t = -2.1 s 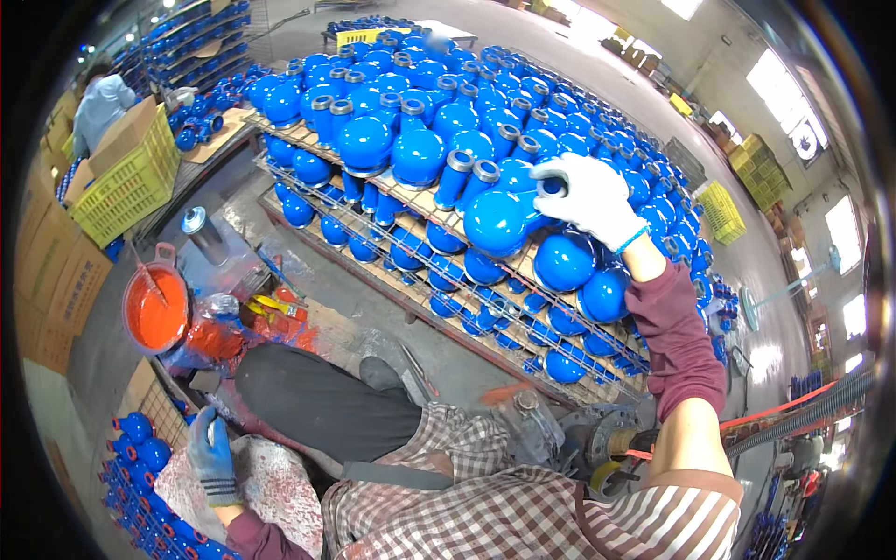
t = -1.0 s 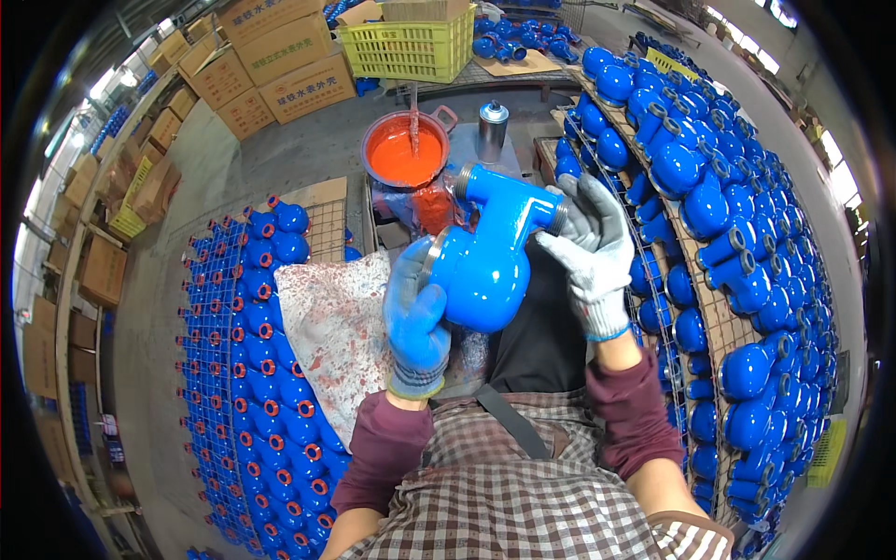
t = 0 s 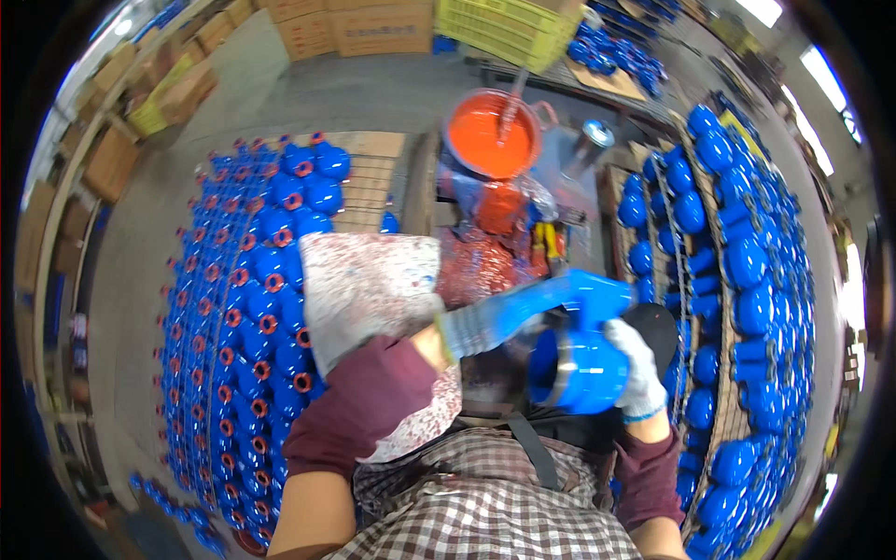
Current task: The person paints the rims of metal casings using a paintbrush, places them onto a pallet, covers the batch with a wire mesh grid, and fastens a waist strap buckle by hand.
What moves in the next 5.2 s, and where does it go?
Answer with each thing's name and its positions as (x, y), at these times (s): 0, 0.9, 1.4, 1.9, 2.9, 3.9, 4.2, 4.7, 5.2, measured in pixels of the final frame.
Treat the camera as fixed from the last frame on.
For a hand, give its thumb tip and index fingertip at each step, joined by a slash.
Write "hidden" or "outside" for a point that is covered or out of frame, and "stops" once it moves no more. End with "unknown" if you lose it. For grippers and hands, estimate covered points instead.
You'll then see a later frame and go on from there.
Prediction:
blue metal casing: (581, 350) (386, 235) (382, 239) (410, 269) (518, 340) (534, 375) (513, 393) (503, 310) (560, 265)
yellow-handled paintbrush: (550, 241) (540, 250) (577, 242) (536, 163) (664, 244) (628, 305) (603, 257) (629, 306) (645, 275)
left hand: (575, 288)/(598, 291) (409, 211)/(445, 194) (356, 231)/(402, 201) (361, 246)/(418, 228) (542, 369)/(537, 312) (495, 317)/(575, 344) (480, 347)/(577, 378) (477, 284)/(489, 273) (529, 289)/(535, 257)
right hand: (613, 324)/(583, 310) (546, 256)/(553, 252) (602, 251)/(590, 250) (536, 164)/(540, 163) (616, 245)/(623, 238) (617, 319)/(631, 309) (622, 255)/(606, 232) (628, 322)/(622, 296) (627, 311)/(635, 282)

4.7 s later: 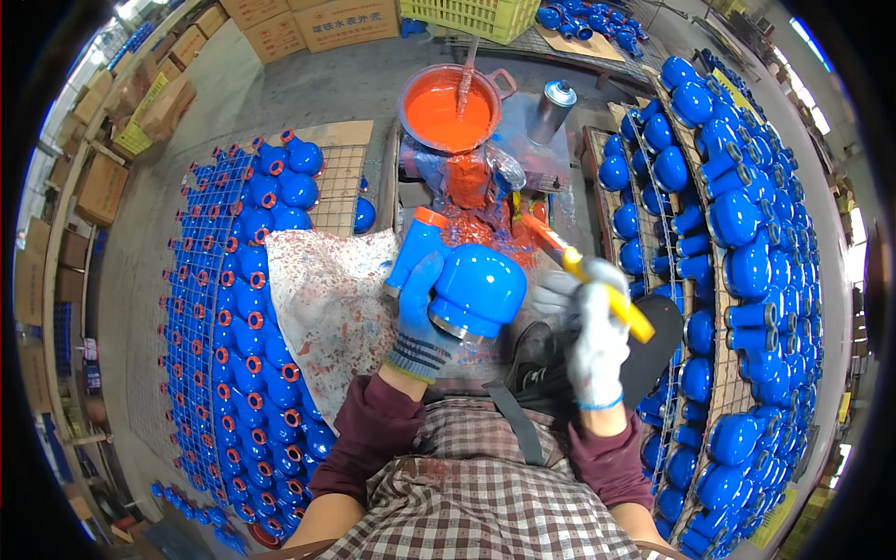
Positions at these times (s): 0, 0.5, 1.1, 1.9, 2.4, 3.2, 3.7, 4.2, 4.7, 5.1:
blue metal casing: (462, 284) (507, 232) (434, 198) (415, 194) (433, 212) (412, 199) (394, 201) (382, 206) (418, 271) (495, 335)
yellow-handled paintbrush: (581, 270) (591, 233) (590, 152) (548, 150) (512, 186) (592, 111) (573, 121) (500, 142) (581, 208) (593, 201)
spray paint can: (552, 112) (552, 112) (552, 112) (524, 204) (481, 231) (557, 133) (553, 122) stops
left hand: (430, 260)/(448, 247) (473, 259)/(481, 227) (380, 184)/(434, 174) (377, 175)/(426, 168) (399, 189)/(429, 181) (380, 185)/(407, 177) (349, 189)/(411, 176) (331, 200)/(399, 181) (434, 284)/(399, 223) (482, 322)/(495, 303)
right hand: (590, 289)/(585, 261) (586, 276)/(595, 244) (564, 160)/(579, 149) (519, 190)/(542, 128) (477, 268)/(471, 213) (552, 120)/(587, 99) (605, 121)/(582, 113) (493, 135)/(496, 139) (604, 202)/(599, 196) (544, 202)/(560, 190)

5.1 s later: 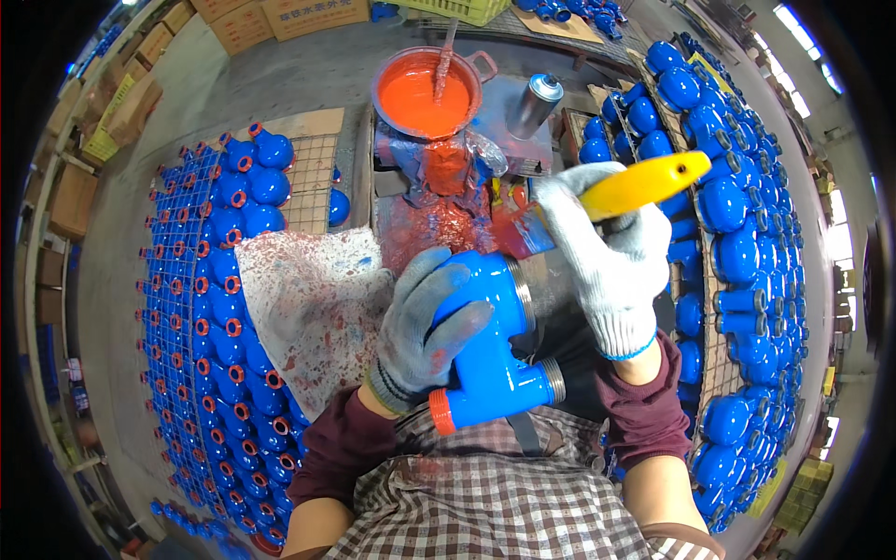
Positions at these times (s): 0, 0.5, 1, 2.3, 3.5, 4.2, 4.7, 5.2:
blue metal casing: (487, 340) (452, 304) (422, 281) (465, 301) (491, 360) (210, 198) (304, 225) (301, 220)
yellow-handled paintbrush: (595, 200) (580, 321) (575, 302) (578, 224) (563, 188) (631, 177) (618, 188) (622, 193)
left hand: (472, 325)/(487, 309) (471, 304)/(438, 257) (353, 285)/(409, 241) (483, 329)/(472, 296) (461, 319)/(515, 327) (174, 181)/(191, 166) (313, 205)/(298, 205) (318, 216)/(295, 207)
right hand: (541, 201)/(557, 187) (520, 318)/(542, 297) (560, 321)/(580, 299) (518, 220)/(539, 214) (589, 182)/(567, 170) (648, 180)/(621, 178) (642, 187)/(617, 179) (640, 192)/(620, 179)

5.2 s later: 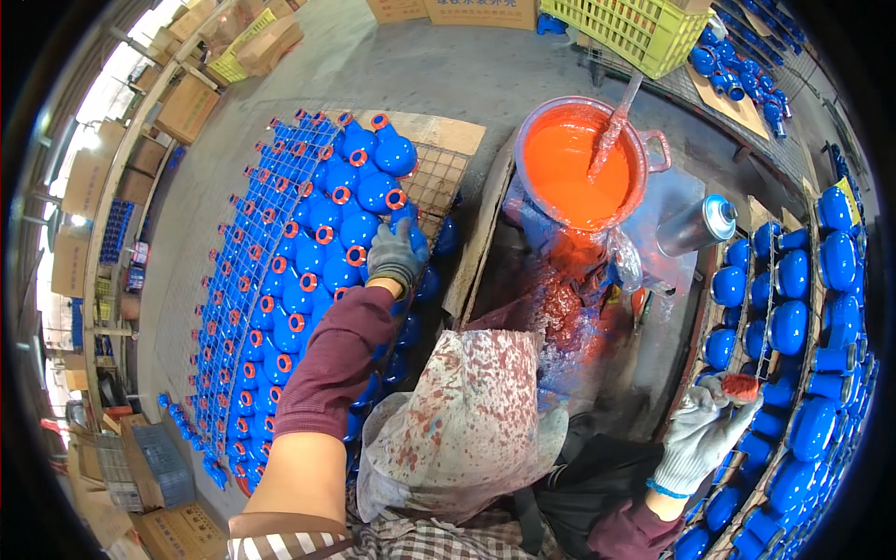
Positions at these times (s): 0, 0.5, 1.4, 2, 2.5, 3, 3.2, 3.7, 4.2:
blue metal casing: (406, 231) (402, 237) (394, 246) stops
blue metal casing: (791, 483) (791, 483) (792, 467) hidden outside (570, 498) (583, 495) (594, 557) outside
yellow-handled paintbrush: (738, 391) (710, 387) (842, 436) hidden hidden (716, 557) outside outside hidden
left hand: (424, 241)/(402, 220) (559, 278)/(559, 255) (232, 313)/(231, 295) (418, 475)/(447, 398) outside/(643, 494) (531, 468)/(506, 508) (543, 463)/(525, 478) outside/(626, 498) outside
right hand: (755, 399)/(745, 373) (712, 413)/(722, 384) (822, 434)/(839, 424) unknown

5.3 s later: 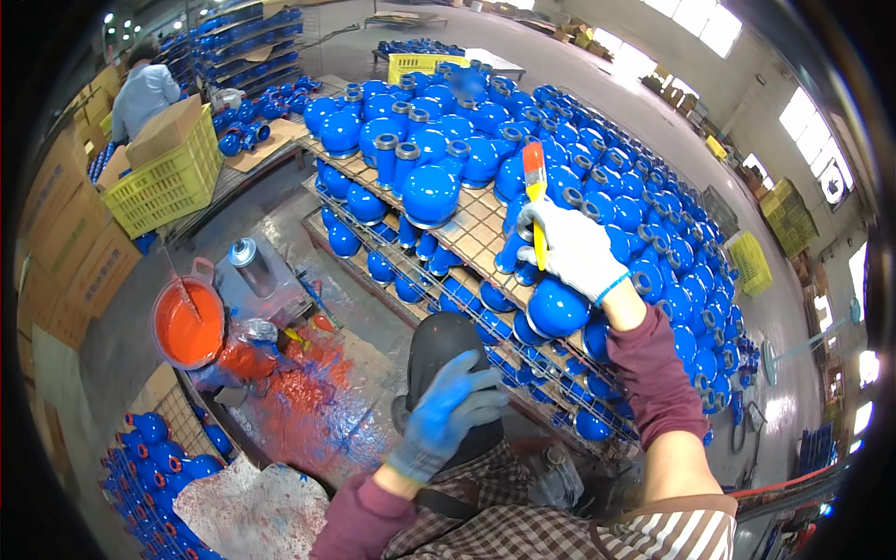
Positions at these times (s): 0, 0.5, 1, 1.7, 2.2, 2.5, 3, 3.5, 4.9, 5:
blue metal casing: (518, 235) (473, 259) (338, 405) (251, 440) (229, 463) (233, 466) (272, 471) (298, 467) (276, 467) (273, 459)
yellow-handled paintbrush: (536, 200) (527, 192) (276, 329) (227, 299) (228, 321) (232, 320) (250, 380) (252, 383) (320, 369) (314, 400)
left hand: (457, 380)/(469, 354) (350, 422)/(340, 380) (327, 463)/(305, 386) (215, 465)/(232, 413) (193, 479)/(209, 435) (196, 478)/(214, 432) (286, 474)/(268, 450) (332, 472)/(293, 441) (245, 472)/(251, 454) (247, 463)/(245, 448)
right hand: (527, 246)/(529, 227) (520, 247)/(530, 207) (308, 381)/(301, 325) (213, 305)/(210, 297) (220, 319)/(223, 316) (224, 320)/(233, 321) (239, 382)/(241, 362) (235, 409)/(237, 394) (342, 351)/(327, 350) (329, 416)/(316, 394)

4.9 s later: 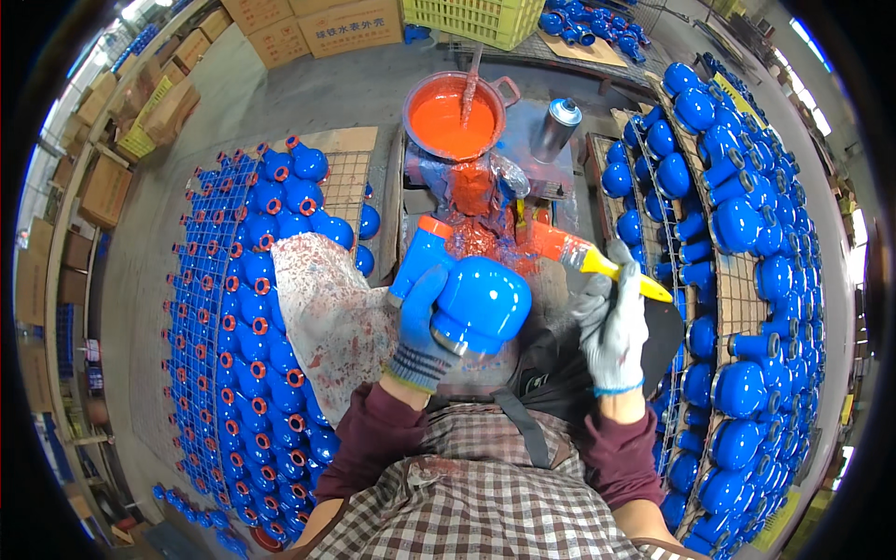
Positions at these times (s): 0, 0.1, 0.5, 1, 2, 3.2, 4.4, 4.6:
blue metal casing: (466, 294) (470, 285) (519, 241) (449, 209) (406, 203) (401, 199) (458, 223) (459, 227)
yellow-handled paintbrush: (591, 259) (593, 280) (617, 250) (541, 206) (516, 185) (585, 103) (491, 286) (472, 292)
spray paint can: (554, 129) (554, 129) (554, 129) (554, 129) (505, 235) (550, 125) (581, 124) (581, 124)
left hand: (438, 272)/(453, 263) (450, 267)/(454, 253) (460, 249)/(477, 206) (388, 185)/(445, 177) (382, 200)/(394, 179) (367, 191)/(394, 176) (456, 215)/(462, 198) (447, 213)/(452, 195)
right hand: (630, 266)/(608, 251) (595, 304)/(596, 277) (590, 295)/(613, 260) (530, 220)/(540, 209) (491, 240)/(493, 178) (550, 116)/(575, 98) (571, 365)/(580, 363) (554, 377)/(570, 374)

